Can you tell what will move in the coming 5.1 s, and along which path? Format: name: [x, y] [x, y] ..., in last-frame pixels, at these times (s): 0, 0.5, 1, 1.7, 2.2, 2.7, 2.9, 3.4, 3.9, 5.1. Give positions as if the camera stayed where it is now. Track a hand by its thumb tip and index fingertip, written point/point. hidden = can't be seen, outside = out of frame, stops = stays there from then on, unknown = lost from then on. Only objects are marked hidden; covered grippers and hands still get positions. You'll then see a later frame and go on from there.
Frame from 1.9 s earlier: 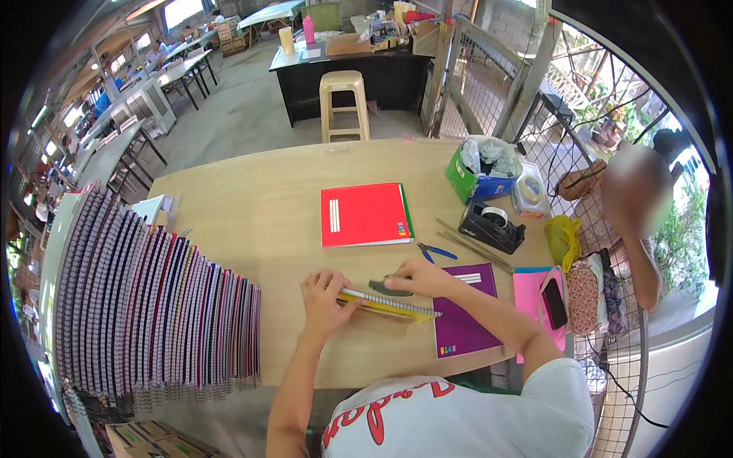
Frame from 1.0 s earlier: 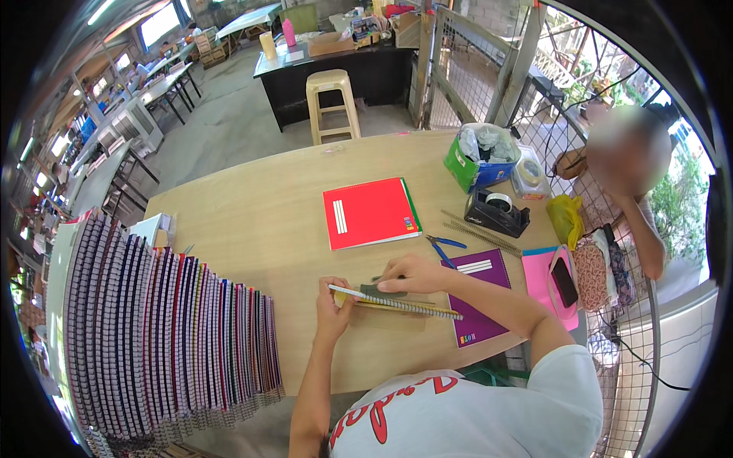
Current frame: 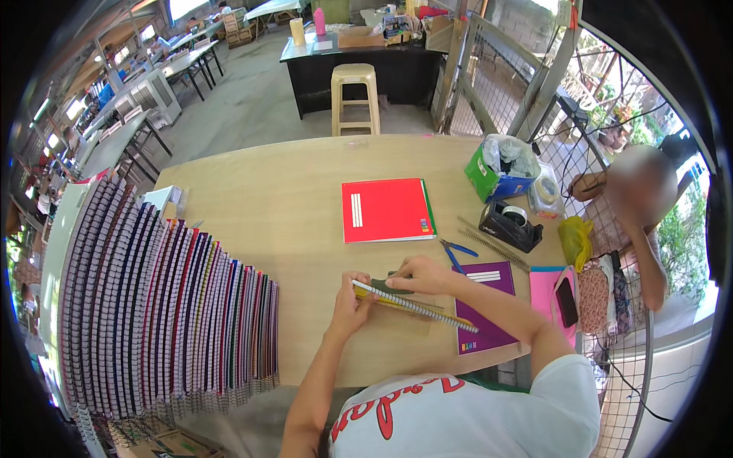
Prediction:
yellow spiral notebook: [410, 307] [411, 305] [413, 307] [418, 307] [421, 304] [412, 212] [249, 166] [35, 280] [60, 244] [62, 235]
blue-handled pliers: [455, 251] [455, 251] [447, 248] [376, 251] [382, 278] [548, 198] [560, 105] [52, 137] [105, 149] [438, 275]
metal spiral coil: [417, 308] [418, 303] [415, 304] [418, 296] [422, 290] [513, 221] [507, 206] [55, 276] [77, 255] hidden
left hand: [372, 293]/[362, 283] [361, 289]/[351, 280] [367, 293]/[358, 284] [369, 284]/[358, 268] [376, 282]/[357, 262] [338, 300]/[201, 298] [153, 320]/[71, 262] unknown
right hand: [391, 285]/[395, 282] [382, 278]/[387, 278] [437, 255]/[450, 239] [383, 270]/[369, 262] [398, 278]/[394, 261] [506, 205]/[516, 156] [512, 31]/[493, 7] [43, 173]/[60, 135] [95, 183]/[121, 154] [439, 235]/[455, 214]

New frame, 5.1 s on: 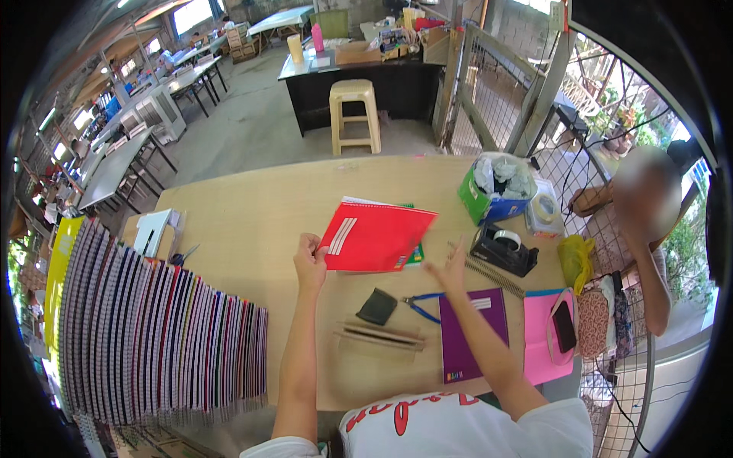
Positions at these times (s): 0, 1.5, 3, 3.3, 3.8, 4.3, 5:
red notebook: [373, 237] [355, 328] [364, 333] [367, 338] [367, 339] [361, 338] [361, 341]
metal spiral coil: [493, 277] [493, 277] [464, 317] [478, 309] [479, 315] [474, 345] [470, 368]
left hand: [324, 247]/[322, 242] [417, 331]/[418, 311] [422, 327]/[425, 323] [420, 345]/[428, 340] [420, 348]/[426, 344] [423, 345]/[423, 342] [437, 359]/[434, 356]
right hand: [424, 261]/[442, 238] [423, 321]/[414, 305] [445, 324]/[438, 318] [452, 334]/[444, 332] [448, 343]/[439, 341] [438, 346]/[439, 338] [413, 310]/[413, 283]

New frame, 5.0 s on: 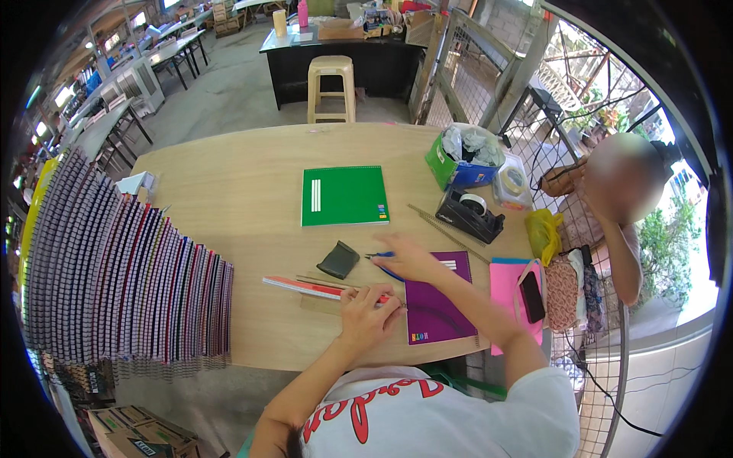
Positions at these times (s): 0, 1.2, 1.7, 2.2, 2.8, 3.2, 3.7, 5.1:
red notebook: [323, 291] [322, 285] [326, 287] [334, 285] [336, 290] [343, 289] stops
blue-handled pliers: [383, 259] [377, 272] [377, 272] [377, 272] [377, 272] [377, 272] [377, 272] [331, 235]
dark green rubber pad: [338, 260] [394, 282] [395, 268] [368, 274] [356, 273] [346, 261] [320, 265] [325, 261]
metal spiral coil: [433, 317] [421, 302] [401, 298] [370, 294] [346, 289] [342, 282] [336, 284] [336, 277]
left hand: [399, 311]/[396, 306] [384, 300]/[377, 267] [381, 296]/[361, 259] [346, 289]/[336, 270] [328, 286]/[300, 270] [331, 285]/[295, 264] [326, 280]/[290, 255] [293, 267]/[287, 254]
right hand: [375, 261]/[377, 236] [405, 290]/[387, 278] [392, 277]/[380, 266] [377, 285]/[364, 272] [354, 279]/[342, 268] [345, 265]/[334, 261] [324, 270]/[312, 260] [341, 244]/[330, 222]

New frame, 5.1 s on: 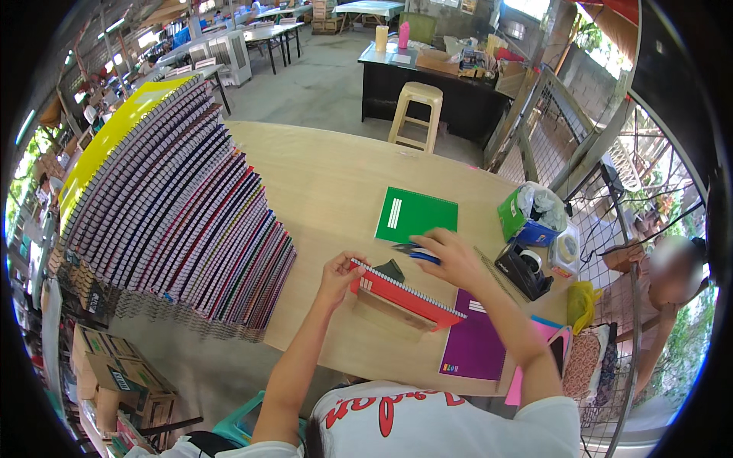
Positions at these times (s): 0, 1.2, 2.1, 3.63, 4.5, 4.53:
red notebook: [407, 300] [377, 246] [131, 131] [130, 110] stops
blue-handled pliers: [418, 252] [500, 222] [177, 58] [484, 297] stops
metal spiral coil: [409, 290] [418, 208] [138, 150] hidden hidden hidden
left hand: [365, 270]/[363, 257] [355, 202]/[345, 183] [72, 169]/[77, 166] [425, 247]/[428, 230] [426, 256]/[434, 253] [426, 257]/[433, 253]
right hand: [421, 263]/[418, 240] [458, 223]/[487, 181] [185, 82]/[206, 66] [458, 279]/[466, 269] stops

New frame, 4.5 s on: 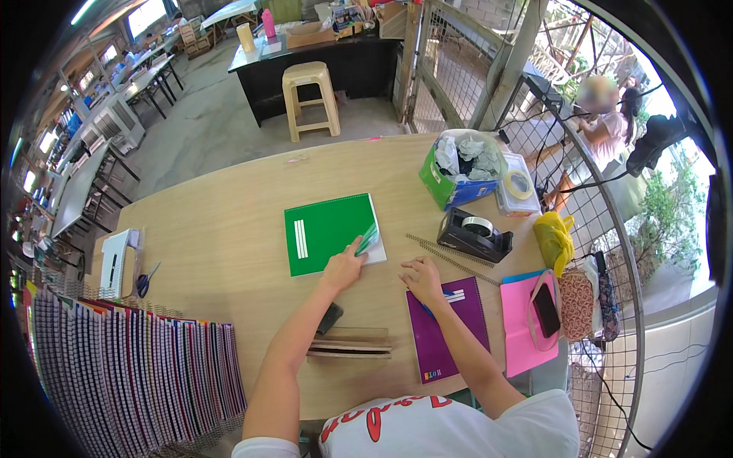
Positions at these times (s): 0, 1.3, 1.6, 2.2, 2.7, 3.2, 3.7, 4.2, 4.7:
green notebook: [332, 234] [306, 293] [287, 321] [338, 325] [325, 342] [325, 342] [325, 351] [329, 339] [319, 346]
metal spiral coil: [460, 264] [460, 264] [460, 264] [460, 264] [458, 261] [456, 333] [443, 362] [449, 352] [434, 361]
left hand: [358, 265]/[365, 256] [255, 306]/[250, 292] [252, 332]/[245, 324] [323, 358]/[297, 340] [399, 346]/[391, 337] [392, 352]/[392, 349] [384, 372]/[392, 375] [390, 356]/[393, 356] [386, 357]/[387, 352]
right hand: [401, 277]/[405, 265] [353, 311]/[355, 295] [331, 339]/[326, 329] [372, 345]/[373, 329] [442, 255]/[447, 247] [429, 331]/[418, 322] [414, 366]/[405, 364] [413, 357]/[412, 348] [401, 355]/[396, 346]

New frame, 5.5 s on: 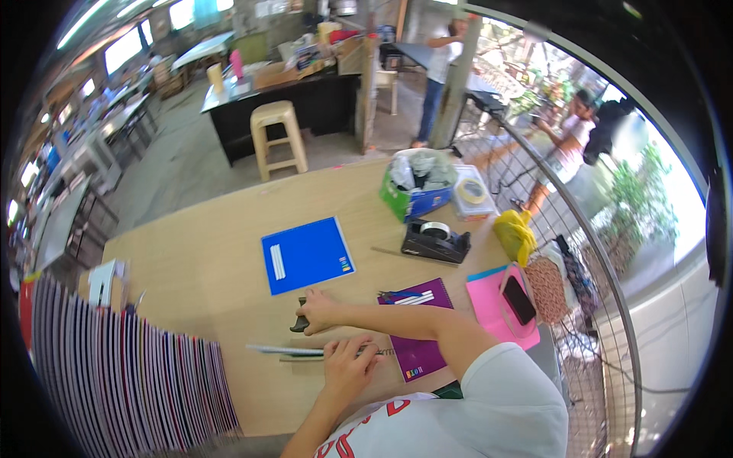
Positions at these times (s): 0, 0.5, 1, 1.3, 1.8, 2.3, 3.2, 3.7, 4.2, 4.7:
green notebook: [307, 352] [307, 351] [311, 352] [315, 350] [317, 351] [330, 345] [322, 350] stops
blue-handled pliers: [395, 295] [395, 295] [395, 295] [395, 295] [395, 295] [395, 295] hidden hidden [406, 298] [388, 265]
dark green rubber pad: [301, 318] [380, 325] [371, 332] [363, 319] [341, 335] [329, 321] [296, 335] [288, 327] [299, 323] [299, 323]
metal spiral coil: [401, 349] [386, 343] [366, 348] [353, 347] [335, 351] [320, 344] [313, 352] [321, 349] [311, 346] [310, 355]
left hand: [378, 357]/[375, 351] [369, 352]/[351, 334] [370, 349]/[344, 323] [342, 353]/[325, 343] [340, 349]/[312, 324] [308, 346]/[279, 337] [305, 344]/[265, 328] [276, 345]/[254, 329] [274, 344]/[271, 336] [271, 342]/[272, 334]
right hand: [309, 333]/[306, 313] [383, 335]/[369, 330] [371, 330]/[362, 324] [372, 338]/[361, 325] [350, 334]/[343, 325] [339, 337]/[326, 330] [302, 329]/[297, 322] [296, 336]/[288, 327] [408, 314]/[412, 291] [382, 287]/[380, 265]

